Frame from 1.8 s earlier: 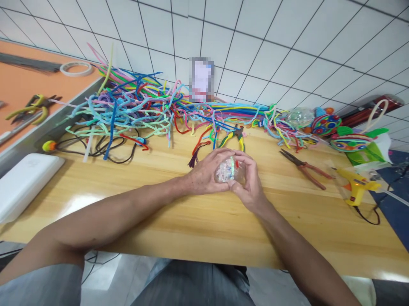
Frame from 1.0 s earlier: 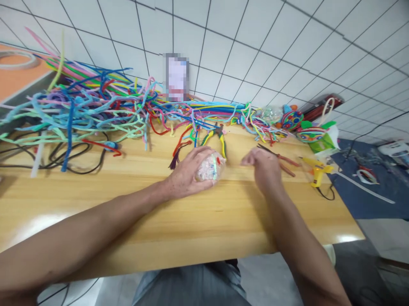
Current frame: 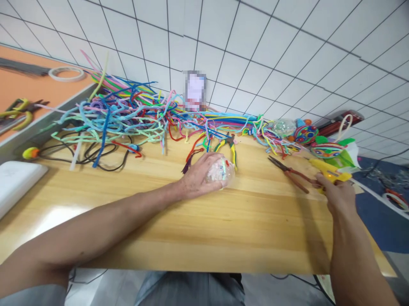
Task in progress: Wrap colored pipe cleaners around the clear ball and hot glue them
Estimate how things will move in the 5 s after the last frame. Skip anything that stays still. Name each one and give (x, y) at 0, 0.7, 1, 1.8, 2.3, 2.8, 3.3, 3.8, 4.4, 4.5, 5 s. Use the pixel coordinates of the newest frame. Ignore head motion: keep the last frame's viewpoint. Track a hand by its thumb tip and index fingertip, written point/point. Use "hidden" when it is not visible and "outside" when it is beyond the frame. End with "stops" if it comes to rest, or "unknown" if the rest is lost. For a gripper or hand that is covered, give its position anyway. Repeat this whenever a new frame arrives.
yellow hot glue gun: (330, 173) (263, 181) (263, 182) (261, 182) stops
right hand: (313, 170)/(321, 177) (253, 187)/(253, 181) (253, 187)/(252, 182) (253, 188)/(251, 184) (251, 188)/(249, 185) stops

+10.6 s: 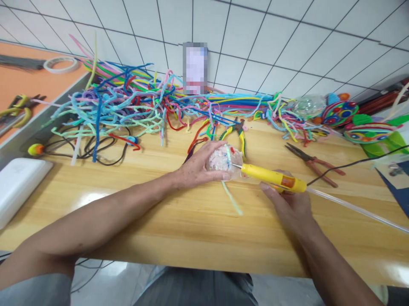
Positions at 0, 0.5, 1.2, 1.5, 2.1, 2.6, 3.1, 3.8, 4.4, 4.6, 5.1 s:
yellow hot glue gun: (273, 178) (275, 177) (275, 176) (369, 150) (375, 179) stops
light green pipe cleaner: (227, 189) (226, 189) (226, 189) (226, 190) (227, 192) (233, 162) (233, 163) (226, 193) (226, 192) (226, 191) (227, 189)
left hand: (229, 180)/(230, 144) (230, 184)/(233, 145) (228, 189)/(232, 146) (227, 187)/(232, 146) (222, 187)/(233, 146) (228, 190)/(233, 145) (229, 189)/(233, 146) (229, 184)/(233, 147) (230, 184)/(233, 147) (231, 187)/(232, 146) (231, 171)/(226, 141)
right hand: (261, 182)/(262, 178) (262, 181)/(263, 178) (262, 180)/(264, 178) (340, 157)/(337, 170) (348, 187)/(365, 201) (225, 190)/(222, 182) (226, 187)/(227, 187) (227, 184)/(230, 190) (247, 172)/(240, 173) (252, 167)/(245, 166) (242, 195)/(232, 186)

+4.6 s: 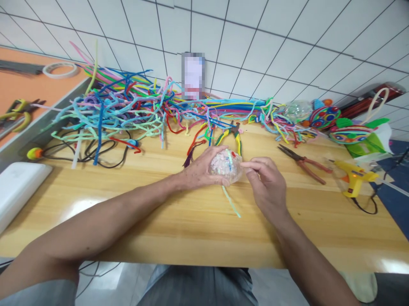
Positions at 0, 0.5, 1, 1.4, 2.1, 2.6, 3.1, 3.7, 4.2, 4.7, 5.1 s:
light green pipe cleaner: (225, 190) (226, 188) (232, 187) (230, 172) (233, 177) (232, 176) (232, 180) (234, 175) stops
left hand: (230, 186)/(230, 147) (229, 171)/(224, 143) (228, 157)/(226, 149) (228, 153)/(234, 159) (232, 156)/(232, 160) (231, 163)/(229, 155) (234, 164)/(231, 161) (236, 190)/(232, 158) (234, 183)/(228, 149) (233, 188)/(231, 151) (231, 187)/(229, 149)
right hand: (249, 166)/(242, 166) (240, 193)/(231, 185) (240, 189)/(240, 177) (229, 162)/(239, 138) (233, 170)/(247, 145) (231, 169)/(243, 148) (232, 174)/(246, 152) (232, 174)/(243, 154) (243, 169)/(253, 155) (237, 168)/(241, 161) (236, 171)/(240, 168)

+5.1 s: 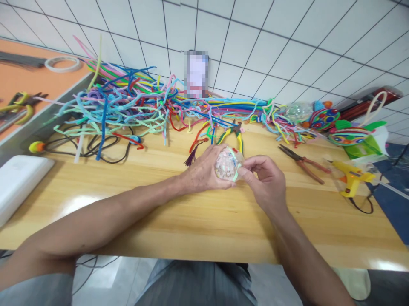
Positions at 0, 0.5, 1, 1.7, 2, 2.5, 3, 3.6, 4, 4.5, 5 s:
clear plastic ball: (229, 165) (227, 164) (228, 163) (227, 163) (227, 164) (228, 164) (228, 165) (229, 167) (240, 159) (247, 161) (244, 162)
light green pipe cleaner: (236, 173) (236, 167) (237, 167) (235, 165) (234, 164) (233, 165) (234, 166) (234, 170) (244, 171) (248, 176) (249, 178)
left hand: (232, 184)/(231, 147) (231, 180)/(228, 145) (231, 180)/(228, 145) (232, 181)/(228, 145) (231, 181)/(228, 146) (231, 183)/(228, 145) (230, 184)/(230, 146) (230, 187)/(235, 146) (233, 162)/(234, 137) (239, 186)/(240, 140) (239, 190)/(234, 140)
right hand: (239, 168)/(243, 165) (240, 171)/(239, 170) (239, 171)/(238, 164) (236, 168)/(238, 165) (235, 168)/(235, 168) (234, 170)/(235, 168) (232, 170)/(240, 160) (232, 170)/(233, 151) (253, 148)/(237, 147) (261, 149)/(239, 147) (261, 153)/(245, 149)

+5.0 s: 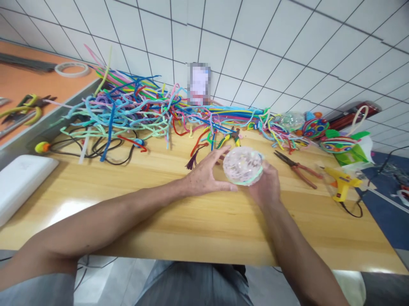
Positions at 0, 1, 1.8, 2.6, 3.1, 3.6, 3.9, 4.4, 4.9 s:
clear plastic ball: (243, 166) (230, 173) stops
light green pipe cleaner: (247, 181) (231, 173) (232, 174) stops
left hand: (238, 192)/(234, 145) (234, 193)/(242, 161) (232, 189)/(241, 161) (231, 189)/(239, 159) (231, 188)/(239, 159) (233, 187)/(239, 158) (233, 190)/(241, 160) stops
right hand: (259, 158)/(244, 153) (230, 179)/(230, 158) (238, 175)/(232, 154) (248, 166)/(246, 164) (257, 165)/(252, 175) (236, 175)/(236, 165) stops

